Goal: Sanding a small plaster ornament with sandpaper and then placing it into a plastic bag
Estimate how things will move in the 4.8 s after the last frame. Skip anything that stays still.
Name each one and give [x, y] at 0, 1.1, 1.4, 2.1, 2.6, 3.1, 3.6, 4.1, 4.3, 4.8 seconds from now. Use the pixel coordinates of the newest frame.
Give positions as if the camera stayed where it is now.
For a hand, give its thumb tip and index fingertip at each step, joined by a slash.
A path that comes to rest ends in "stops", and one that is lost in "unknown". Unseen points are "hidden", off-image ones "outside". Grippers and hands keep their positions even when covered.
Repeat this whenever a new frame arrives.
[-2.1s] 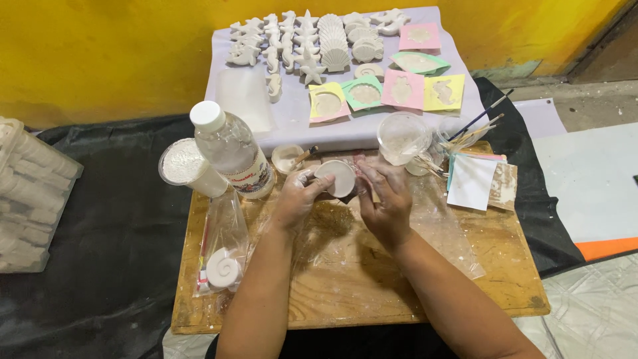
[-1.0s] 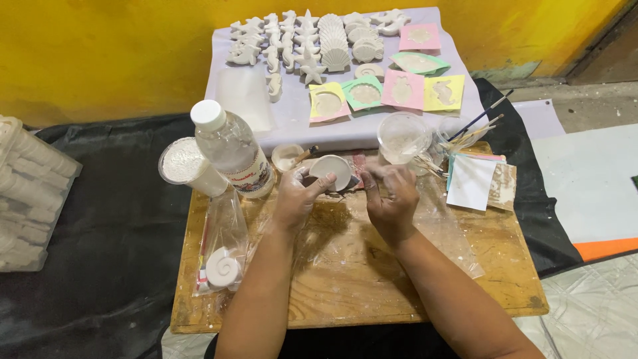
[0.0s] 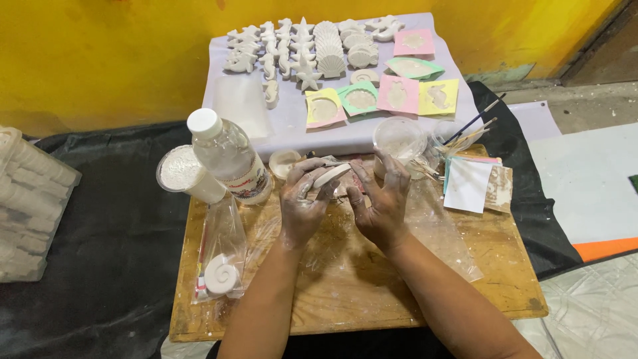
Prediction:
white spiral shell plaster ornament: [331, 177] [340, 178] [341, 177] [337, 176] [336, 181] [341, 180] [345, 188] [337, 183] [336, 178] [336, 184]
left hand: [341, 179]/[334, 168] [338, 178]/[336, 172] [338, 176]/[336, 172] [344, 188]/[335, 178] [346, 184]/[339, 175] [348, 185]/[339, 176] [354, 190]/[347, 183] [345, 183]/[337, 178] [339, 181]/[330, 175] [342, 187]/[335, 181]
right hand: [348, 190]/[352, 165] [338, 194]/[357, 163] [343, 192]/[357, 165] [350, 190]/[366, 170] [346, 202]/[351, 166] [357, 187]/[357, 169] [356, 187]/[355, 177] [347, 198]/[346, 172] [345, 193]/[349, 164] [342, 200]/[344, 173]

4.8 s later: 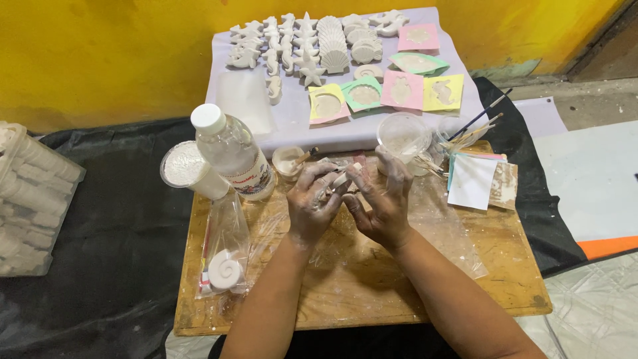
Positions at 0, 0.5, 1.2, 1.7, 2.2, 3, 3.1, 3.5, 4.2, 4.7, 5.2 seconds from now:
white spiral shell plaster ornament: [340, 179] [342, 177] [339, 173] [334, 171] [336, 170] [330, 171] [326, 172] [333, 173] [349, 178] [348, 176] [341, 173]
dark folded sandpaper: hidden hidden [320, 167] [315, 163] [319, 162] [345, 165] [347, 172] [347, 168] [349, 168] [346, 167] [343, 160]
left hand: [345, 182]/[339, 177] [345, 185]/[339, 179] [339, 180]/[335, 175] [332, 179]/[328, 175] [338, 181]/[332, 176] [327, 175]/[326, 167] [318, 172]/[318, 164] [330, 176]/[330, 169] [349, 180]/[346, 175] [349, 181]/[346, 175] [345, 174]/[337, 164]
right hand: [346, 195]/[347, 169] [348, 207]/[341, 191] [356, 184]/[362, 185] [351, 186]/[361, 199] [336, 207]/[335, 180] [372, 177]/[373, 187] [374, 174]/[379, 168] [344, 207]/[351, 166] [341, 216]/[341, 180] [339, 206]/[339, 179] [347, 196]/[355, 164]

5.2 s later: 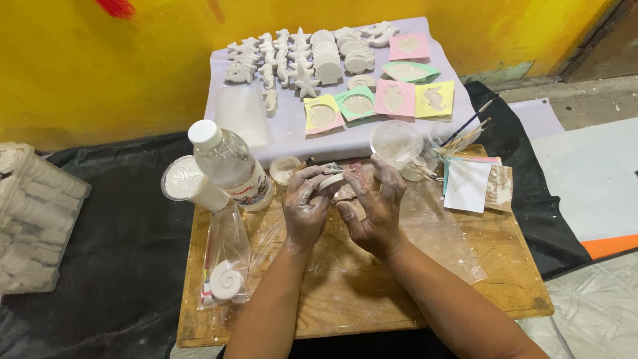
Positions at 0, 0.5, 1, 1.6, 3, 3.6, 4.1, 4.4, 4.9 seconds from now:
white spiral shell plaster ornament: [332, 182] [319, 179] [315, 182] [320, 183] [322, 195] [324, 198] [328, 206] stops
dark folded sandpaper: [333, 170] [337, 175] [335, 183] [339, 181] [363, 178] [345, 183] [343, 191] stops
left hand: [336, 183]/[328, 174] [307, 177]/[313, 171] [305, 176]/[317, 169] [314, 179]/[314, 172] [319, 184]/[325, 183] [326, 190]/[328, 184] [333, 200]/[330, 195] [338, 207]/[334, 204] [339, 209]/[336, 201]
right hand: [339, 205]/[345, 173] [356, 189]/[358, 188] [352, 197]/[358, 174] [356, 187]/[358, 188] [365, 182]/[376, 189] [350, 196]/[341, 184] [351, 204]/[338, 197] [350, 195]/[335, 191] [349, 200]/[333, 197]

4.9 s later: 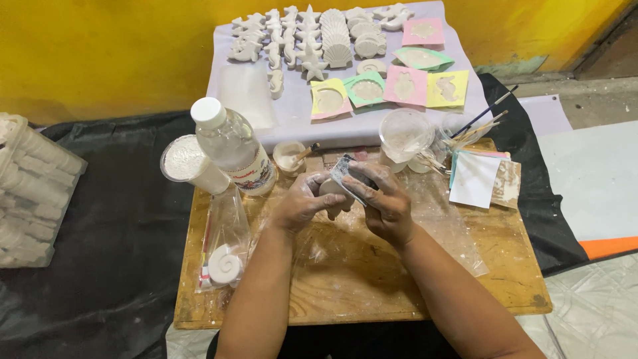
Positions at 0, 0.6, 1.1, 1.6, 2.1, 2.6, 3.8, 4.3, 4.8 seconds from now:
white spiral shell plaster ornament: [335, 195] [336, 193] [326, 173] [330, 177] [331, 181] [335, 181] [331, 183] [333, 178] [333, 177]
dark folded sandpaper: [352, 177] [350, 181] [372, 171] [361, 174] [348, 182] [355, 180] [350, 180] [380, 175] [367, 161]
left hand: [347, 197]/[344, 189] [355, 202]/[351, 191] [341, 172]/[333, 166] [335, 174]/[329, 168] [341, 179]/[336, 171] [343, 177]/[339, 170] [341, 179]/[340, 173] [342, 173]/[337, 167] [343, 173]/[335, 167]
right hand: [359, 188]/[342, 184] [358, 187]/[340, 183] [371, 173]/[371, 167] [369, 178]/[361, 167] [348, 194]/[343, 184] [355, 191]/[351, 178] [352, 192]/[335, 185] [377, 174]/[381, 171] [367, 166]/[370, 166]

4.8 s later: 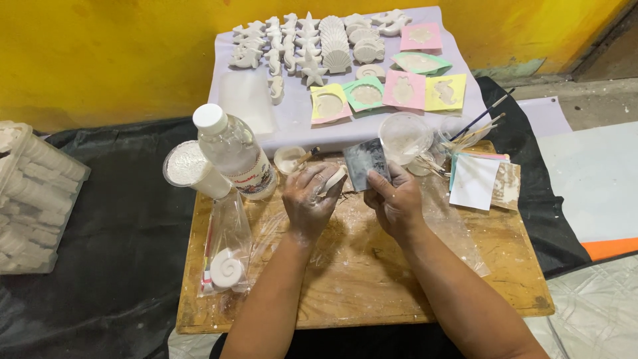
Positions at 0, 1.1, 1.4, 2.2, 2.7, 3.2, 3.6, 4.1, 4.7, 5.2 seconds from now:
white spiral shell plaster ornament: [334, 181] [342, 183] [342, 185] [340, 187] [337, 186] [337, 185] [338, 184] [338, 183] [331, 179] [313, 172]
dark folded sandpaper: [367, 165] [379, 176] [374, 191] [364, 191] [359, 193] [361, 188] [375, 181] [370, 194] [389, 173] [346, 188]
left hand: [343, 177]/[336, 171] [351, 185]/[346, 174] [350, 184]/[348, 177] [348, 187]/[345, 178] [346, 184]/[344, 176] [345, 183]/[343, 175] [344, 183]/[342, 176] [349, 181]/[344, 174] [344, 177]/[340, 171] [311, 164]/[315, 157]
right hand: [367, 169]/[370, 169] [359, 179]/[363, 183] [352, 187]/[355, 189] [352, 189]/[353, 194] [350, 193]/[353, 191] [353, 189]/[354, 194] [365, 184]/[363, 195] [349, 194]/[351, 194] [367, 173]/[377, 173] [347, 194]/[368, 162]

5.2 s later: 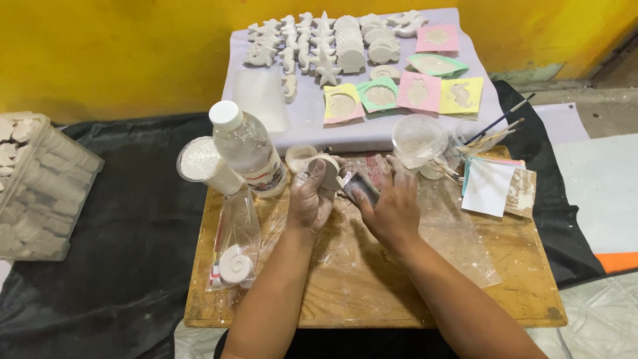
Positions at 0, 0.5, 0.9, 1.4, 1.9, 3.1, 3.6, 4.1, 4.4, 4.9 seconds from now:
white spiral shell plaster ornament: [324, 172] [353, 185] [347, 191] [341, 198] [340, 201] [360, 182] [365, 181] [364, 178] [352, 171] [365, 182]
left hand: [322, 163]/[326, 156] [339, 172]/[356, 162] [303, 170]/[352, 150] [283, 162]/[334, 139] [300, 172]/[343, 140] [353, 180]/[362, 165] [344, 173]/[363, 164] [364, 186]/[358, 171] [353, 179]/[347, 169] [358, 187]/[367, 180]
right hand: [357, 195]/[379, 163] [352, 194]/[356, 187] [355, 204]/[352, 193] [345, 208]/[342, 201] [350, 208]/[348, 200] [367, 187]/[366, 180] [368, 189]/[372, 181] [360, 186]/[376, 169] [377, 179]/[378, 177] [375, 170]/[368, 187]

